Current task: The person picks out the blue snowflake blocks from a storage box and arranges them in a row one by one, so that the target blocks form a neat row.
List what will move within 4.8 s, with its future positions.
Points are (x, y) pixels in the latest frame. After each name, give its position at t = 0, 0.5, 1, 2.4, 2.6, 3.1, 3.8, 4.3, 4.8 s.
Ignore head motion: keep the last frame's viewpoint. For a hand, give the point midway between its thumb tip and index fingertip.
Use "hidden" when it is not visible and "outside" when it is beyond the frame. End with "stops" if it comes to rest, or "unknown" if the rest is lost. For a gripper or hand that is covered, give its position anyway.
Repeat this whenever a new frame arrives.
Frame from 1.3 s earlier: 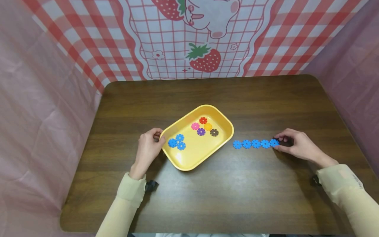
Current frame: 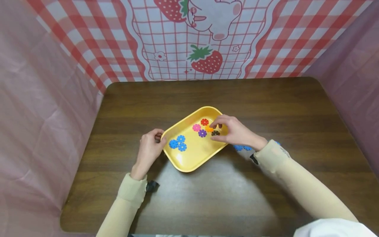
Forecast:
blue snowflake block: (182, 147) (182, 147) (182, 147) (184, 149) (183, 150) (186, 147) (223, 132) (256, 132) (280, 136)
right hand: (214, 134) (194, 143) (187, 147) (188, 150) (187, 151) (189, 146) (226, 134) (258, 135) (281, 139)

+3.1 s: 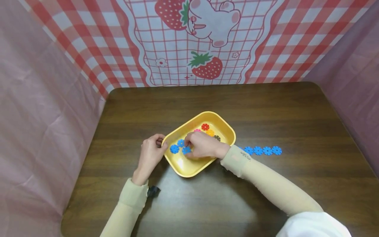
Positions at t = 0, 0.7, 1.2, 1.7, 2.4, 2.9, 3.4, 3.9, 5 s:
blue snowflake block: (187, 151) (223, 136) (256, 136) (280, 140) (286, 149) stops
right hand: (190, 151) (226, 138) (258, 139) (282, 143) (288, 151) (288, 151) (286, 144) (266, 134) (200, 134)

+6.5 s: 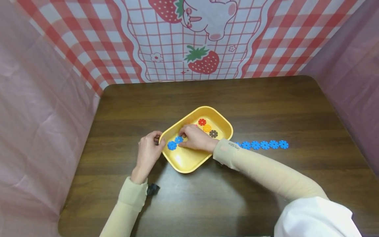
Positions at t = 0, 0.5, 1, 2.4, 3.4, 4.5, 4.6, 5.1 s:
blue snowflake block: (179, 140) (180, 142) (183, 137) (237, 121) (291, 134) (294, 144) stops
right hand: (182, 140) (184, 141) (188, 138) (241, 123) (292, 136) (296, 144) (297, 144) (297, 136)

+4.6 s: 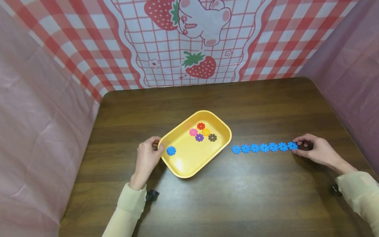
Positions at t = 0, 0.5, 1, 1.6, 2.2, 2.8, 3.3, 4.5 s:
right hand: (295, 146) (295, 138) (274, 129) (234, 125) (204, 133) (183, 143) (176, 149) (175, 153)

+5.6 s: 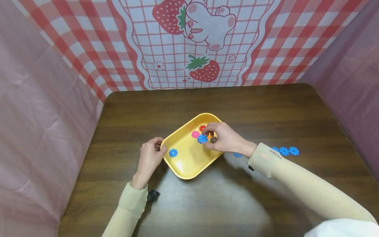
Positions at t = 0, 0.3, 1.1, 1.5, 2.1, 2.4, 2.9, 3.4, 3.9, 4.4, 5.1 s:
blue snowflake block: (202, 139) (220, 137) (281, 137) (301, 143) (304, 150) stops
right hand: (207, 140) (224, 139) (282, 140) (302, 144) (305, 150) (306, 151) (304, 146) (278, 135) (240, 130) (203, 137) (179, 153)

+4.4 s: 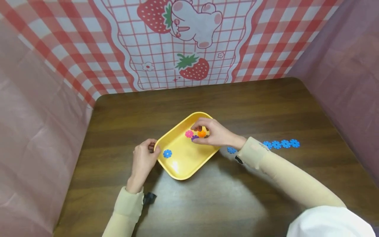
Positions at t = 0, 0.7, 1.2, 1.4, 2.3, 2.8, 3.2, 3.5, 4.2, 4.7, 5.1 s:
blue snowflake block: (168, 153) (168, 153) (168, 156) (168, 156) (187, 140) (231, 127) (269, 124) (291, 128) (305, 141) stops
right hand: (196, 136) (173, 153) (170, 156) (171, 157) (190, 142) (234, 130) (271, 126) (292, 129) (306, 142) stops

